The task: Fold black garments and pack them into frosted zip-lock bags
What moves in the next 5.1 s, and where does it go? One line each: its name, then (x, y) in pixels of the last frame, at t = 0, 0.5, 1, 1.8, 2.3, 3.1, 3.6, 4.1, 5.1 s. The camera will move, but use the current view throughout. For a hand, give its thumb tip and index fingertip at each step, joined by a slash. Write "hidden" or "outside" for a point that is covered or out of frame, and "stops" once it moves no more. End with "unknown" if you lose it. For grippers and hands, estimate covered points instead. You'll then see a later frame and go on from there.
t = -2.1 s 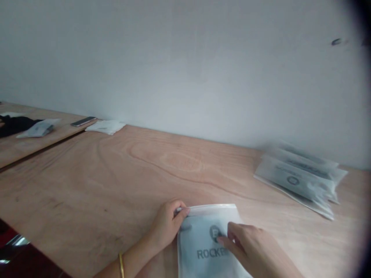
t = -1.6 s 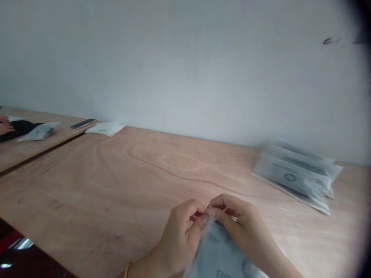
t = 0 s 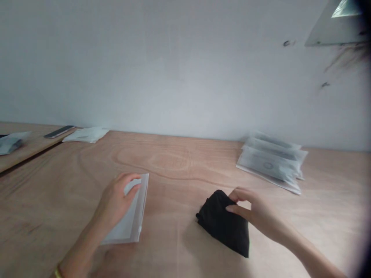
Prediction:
frosted zip-lock bag: (128, 212) (125, 213) (125, 213) (104, 192) (108, 192) (108, 192) (108, 192) hidden hidden
black garment: (225, 222) (226, 218) (219, 146) (205, 172) stops
frosted zip-lock bag: (268, 168) (268, 168) (268, 168) (276, 174) (257, 193) (200, 245) (220, 234) (109, 193) (109, 193)
black garment: hidden hidden hidden hidden hidden (200, 251) (219, 246) (232, 244) (230, 229)
left hand: (140, 184)/(142, 179) (182, 186)/(174, 187) (164, 146)/(167, 146) (130, 181)/(134, 172) (207, 252)/(203, 242) (172, 205)/(174, 215) (186, 220)/(176, 195) (101, 181)/(97, 174) (166, 172)/(161, 176)

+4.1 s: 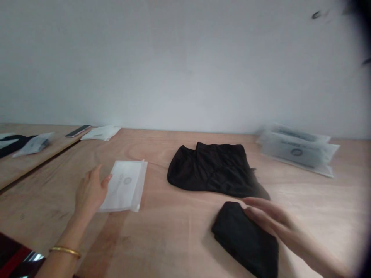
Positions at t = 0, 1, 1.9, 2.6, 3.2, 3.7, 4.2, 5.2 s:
black garment: (246, 238) (244, 222) (219, 164) (214, 167) stops
frosted zip-lock bag: (297, 154) (297, 154) (297, 154) (295, 235) (249, 223) (216, 215) (221, 239) (129, 187)
black garment: hidden hidden hidden (289, 238) (256, 229) (214, 217) (226, 238) (243, 239)
left hand: (116, 175)/(112, 168) (176, 166)/(172, 170) (179, 182)/(177, 179) (206, 212)/(203, 206) (236, 231)/(233, 237) (192, 197)/(196, 206) (205, 210)/(218, 218) (125, 183)/(122, 174)
right hand: (256, 208)/(248, 205) (298, 189)/(298, 191) (306, 167)/(309, 164) (302, 221)/(303, 222) (242, 226)/(240, 195) (252, 215)/(249, 213) (224, 228)/(209, 218) (246, 212)/(240, 212)

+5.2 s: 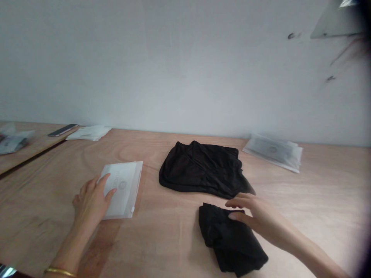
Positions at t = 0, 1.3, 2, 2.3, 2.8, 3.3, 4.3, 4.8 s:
black garment: (231, 238) (243, 211) (208, 168) (210, 166) (211, 167) stops
frosted zip-lock bag: (272, 152) (272, 152) (272, 152) (272, 152) (303, 183) (299, 213) (218, 243) (220, 243)
black garment: hidden hidden hidden hidden (300, 186) (282, 199) (212, 248) (225, 247)
left hand: (115, 186)/(112, 176) (168, 172)/(166, 174) (169, 185)/(174, 182) (168, 181)/(173, 180) (168, 182)/(174, 180) (182, 207)/(186, 198) (183, 201)/(184, 219) (203, 213)/(209, 230)

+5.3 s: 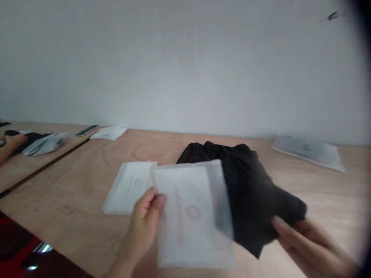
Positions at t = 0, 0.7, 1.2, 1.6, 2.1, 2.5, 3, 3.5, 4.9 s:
frosted zip-lock bag: (194, 215) (132, 187) stops
black garment: (261, 212) (248, 244) (282, 246) (257, 133) (223, 156) (225, 142) (223, 145) stops
frosted zip-lock bag: (307, 152) (307, 152) (307, 152) (307, 152) (307, 152) (307, 152) (331, 194) (265, 212) (211, 218)
left hand: (163, 194)/(166, 199) (160, 192)/(163, 180) (189, 199)/(184, 199) (185, 133)/(183, 131) (185, 167)/(190, 167) (189, 159)/(193, 156) (190, 159)/(194, 153) (236, 209)/(238, 214) (174, 199)/(177, 208)
right hand: (272, 220)/(250, 209) (254, 230)/(261, 239) unknown

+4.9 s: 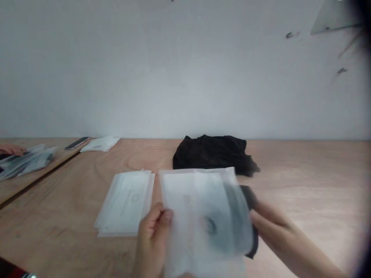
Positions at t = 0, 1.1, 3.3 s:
frosted zip-lock bag: (204, 222) (126, 197) (126, 197)
black garment: (235, 222) (262, 244) (227, 217)
left hand: (168, 207)/(172, 216) (188, 216)/(185, 214) unknown

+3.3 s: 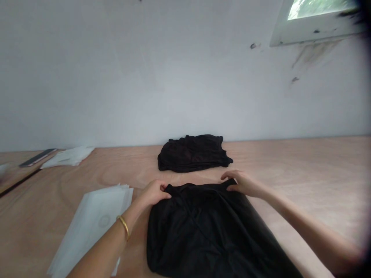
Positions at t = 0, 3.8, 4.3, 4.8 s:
frosted zip-lock bag: (93, 228) (132, 237) (180, 255) (202, 244)
black garment: (212, 232) hidden outside (201, 250)

